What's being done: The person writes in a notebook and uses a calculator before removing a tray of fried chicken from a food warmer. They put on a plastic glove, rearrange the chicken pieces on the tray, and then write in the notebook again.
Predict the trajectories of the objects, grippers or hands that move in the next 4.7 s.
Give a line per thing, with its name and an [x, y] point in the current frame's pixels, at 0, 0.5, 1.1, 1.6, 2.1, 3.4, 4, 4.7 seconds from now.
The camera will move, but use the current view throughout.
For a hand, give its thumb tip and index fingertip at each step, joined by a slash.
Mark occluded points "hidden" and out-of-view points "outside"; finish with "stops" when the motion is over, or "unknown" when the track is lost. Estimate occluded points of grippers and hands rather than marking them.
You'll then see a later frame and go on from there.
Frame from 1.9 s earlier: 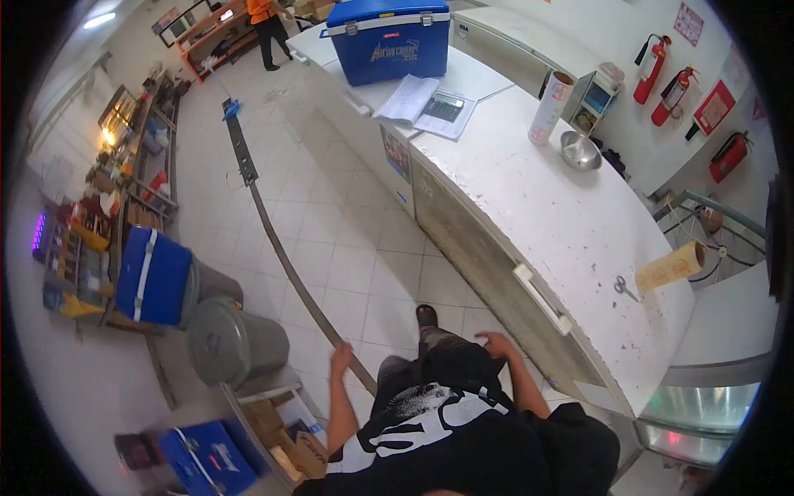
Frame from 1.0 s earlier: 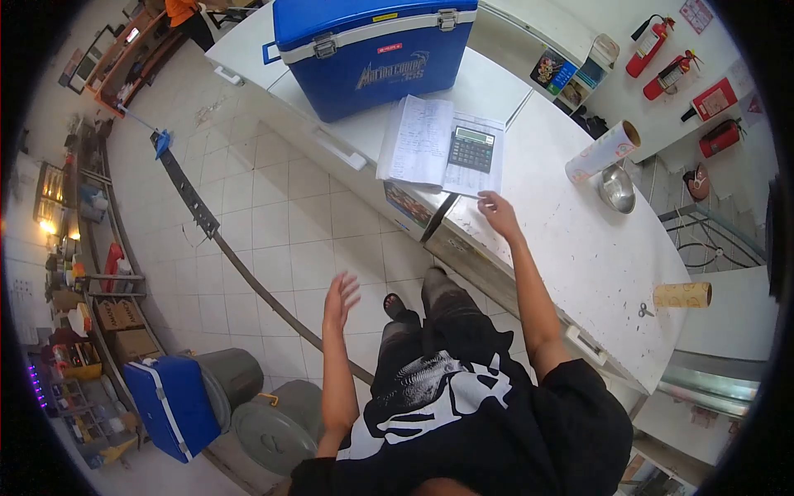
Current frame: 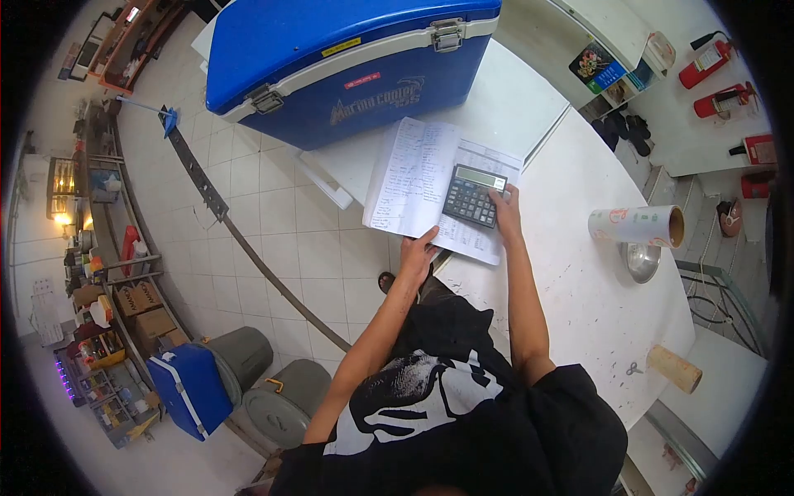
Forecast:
open notebook: [442, 190] [440, 190] [340, 218] [214, 231] [136, 230] [93, 207] [84, 199] [77, 193]
black calculator: [475, 196] [471, 196] [370, 231] [221, 232] [128, 219] [86, 196] [80, 189] [74, 184]
left hand: [435, 230]/[427, 219] [429, 229]/[431, 216] [322, 271]/[334, 250] [212, 275]/[216, 259] [141, 255]/[144, 245] [89, 214]/[93, 210] [80, 202]/[83, 198] [73, 192]/[74, 192]
right hand: [491, 189]/[500, 185] [486, 192]/[497, 187] [383, 226]/[394, 211] [223, 224]/[230, 211] [128, 211]/[132, 205] [87, 191]/[90, 189] [80, 185]/[82, 183] [75, 182]/[77, 181]

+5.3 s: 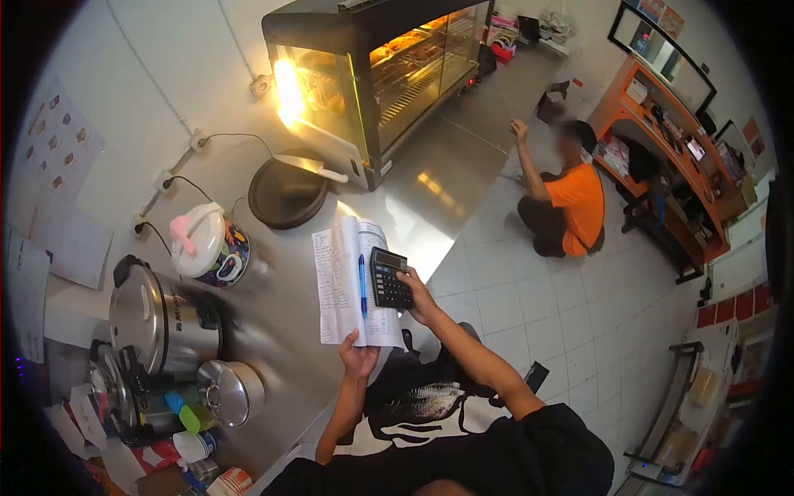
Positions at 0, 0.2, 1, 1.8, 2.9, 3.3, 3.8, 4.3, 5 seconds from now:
open notebook: [356, 280] [362, 262] [379, 262] stops
black calculator: [391, 278] [393, 247] [398, 221] [412, 219] stops
food warmer's sliding glass door: [407, 81] [407, 81] [407, 81] [401, 78] [425, 58] [458, 40] [462, 31] [478, 35] [478, 35]
metal tray of fried chicken: [399, 45] [399, 45] [399, 45] [399, 45] [399, 45] [399, 45] [399, 45] [395, 51] [403, 63]
left hand: [354, 332]/[362, 313] [362, 304]/[368, 288] [398, 284]/[395, 281] [413, 319]/[412, 320] [426, 319]/[428, 323] [425, 314]/[427, 320] [426, 310]/[427, 316] [433, 315]/[434, 322] [419, 99]/[410, 103]
right hand: [399, 273]/[394, 269] [400, 245]/[390, 247] [398, 219]/[397, 215] [384, 110]/[384, 108] [397, 92]/[400, 89] [434, 64]/[439, 61] [434, 53]/[437, 54] [395, 50]/[397, 55] [430, 47]/[431, 53]

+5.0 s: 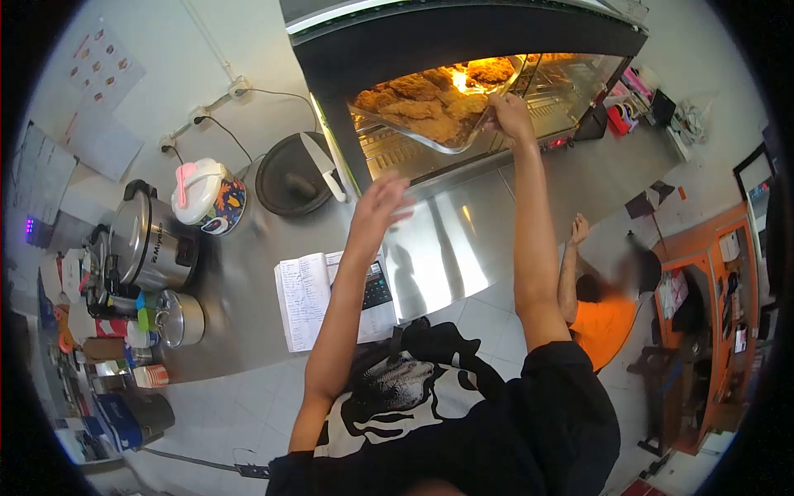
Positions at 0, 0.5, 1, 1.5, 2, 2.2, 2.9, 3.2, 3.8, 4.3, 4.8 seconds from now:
metal tray of fried chicken: [428, 108] [431, 100] [445, 107] [450, 135] [439, 206] [447, 239] [466, 240] [461, 242] [460, 243] [462, 242] [450, 240]
left hand: [396, 186]/[399, 176] [415, 118]/[420, 117] [467, 138]/[464, 135] [465, 193]/[466, 187] [421, 299]/[423, 288] [415, 316]/[416, 303] [419, 274]/[422, 271] [418, 272]/[424, 269] [413, 274]/[422, 271] [416, 264]/[422, 265] [353, 317]/[356, 310]
right hand: [489, 93]/[488, 103] [488, 79]/[489, 90] [508, 87]/[516, 93] [519, 126]/[515, 138] [506, 242]/[500, 240] [500, 286]/[494, 281] [482, 281]/[478, 283] [478, 278]/[474, 276] [475, 279]/[474, 273] [475, 277]/[475, 271] [457, 376]/[458, 376]

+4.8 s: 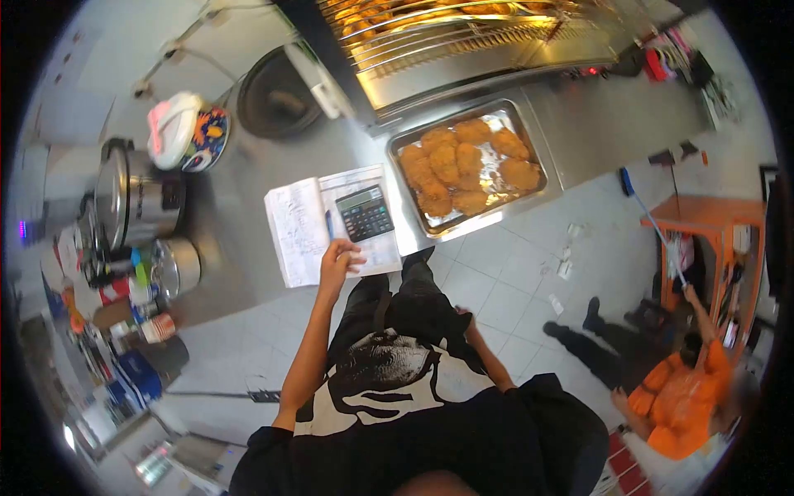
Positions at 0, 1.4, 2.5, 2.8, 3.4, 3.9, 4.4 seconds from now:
left hand: [347, 254]/[352, 246] [280, 385]/[279, 381] [180, 371]/[191, 369] [169, 370]/[171, 364] [182, 374]/[186, 371] [163, 368]/[166, 365] [114, 334]/[109, 329]
right hand: [459, 306]/[460, 306] [195, 321]/[195, 320] [133, 328]/[133, 325] [108, 290]/[109, 286] [119, 273]/[120, 269] [102, 287]/[105, 285] [97, 309]/[97, 306]

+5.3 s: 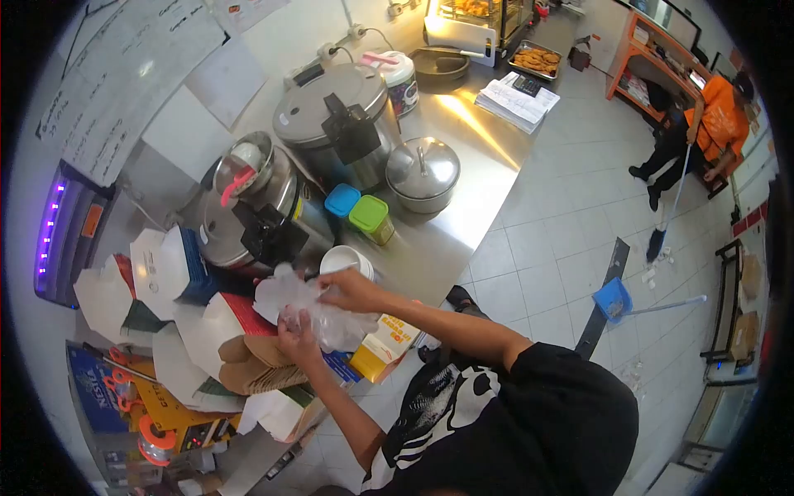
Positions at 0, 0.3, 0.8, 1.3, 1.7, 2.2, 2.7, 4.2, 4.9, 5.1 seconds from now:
clear plastic glove: [340, 322] [347, 250] [456, 257] [459, 246] [444, 263] [444, 300] [441, 351] [349, 385] [552, 322] [573, 297]
crumpled bunch of clear plastic gloves: [283, 295] [269, 309] [280, 296] [282, 302] stops
left hand: [301, 311]/[292, 309] [246, 317]/[241, 319] [264, 292]/[254, 282] [357, 278]/[329, 257] [421, 285]/[423, 286] [428, 304]/[425, 307] [421, 359]/[415, 358] [360, 380]/[362, 373] [557, 331]/[552, 324] [588, 315]/[580, 308]
right hand: [322, 302]/[320, 286] [359, 236]/[363, 224] [468, 239]/[467, 235] [471, 235]/[471, 225] [461, 254]/[476, 235] [475, 270]/[492, 235] [451, 302]/[449, 298] [335, 291]/[331, 285] [565, 329]/[556, 293] [599, 303]/[593, 290]

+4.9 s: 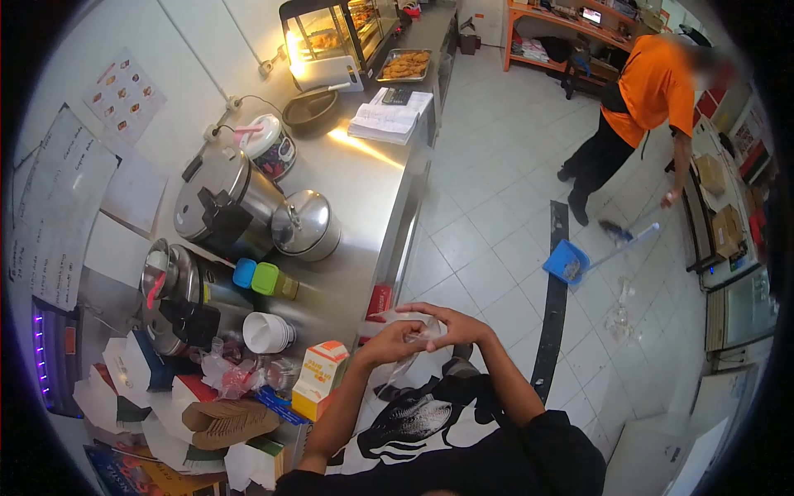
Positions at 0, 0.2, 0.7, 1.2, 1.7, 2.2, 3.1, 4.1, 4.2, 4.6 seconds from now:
clear plastic glove: [416, 339] [436, 307] [481, 236] [440, 164] [438, 121] [443, 97] [458, 57] outside outside outside
left hand: [428, 345]/[428, 337] [462, 319]/[458, 312] [474, 211]/[470, 215] [433, 120]/[434, 114] [426, 112]/[425, 118] [450, 97]/[447, 102] [463, 59]/[458, 62] outside/[469, 1] outside outside
right hand: [423, 345]/[407, 311] [467, 305]/[457, 293] [507, 217]/[503, 220] [467, 149]/[466, 155] [462, 127]/[462, 132] [453, 100]/[456, 101] [478, 62]/[472, 61] outside outside outside

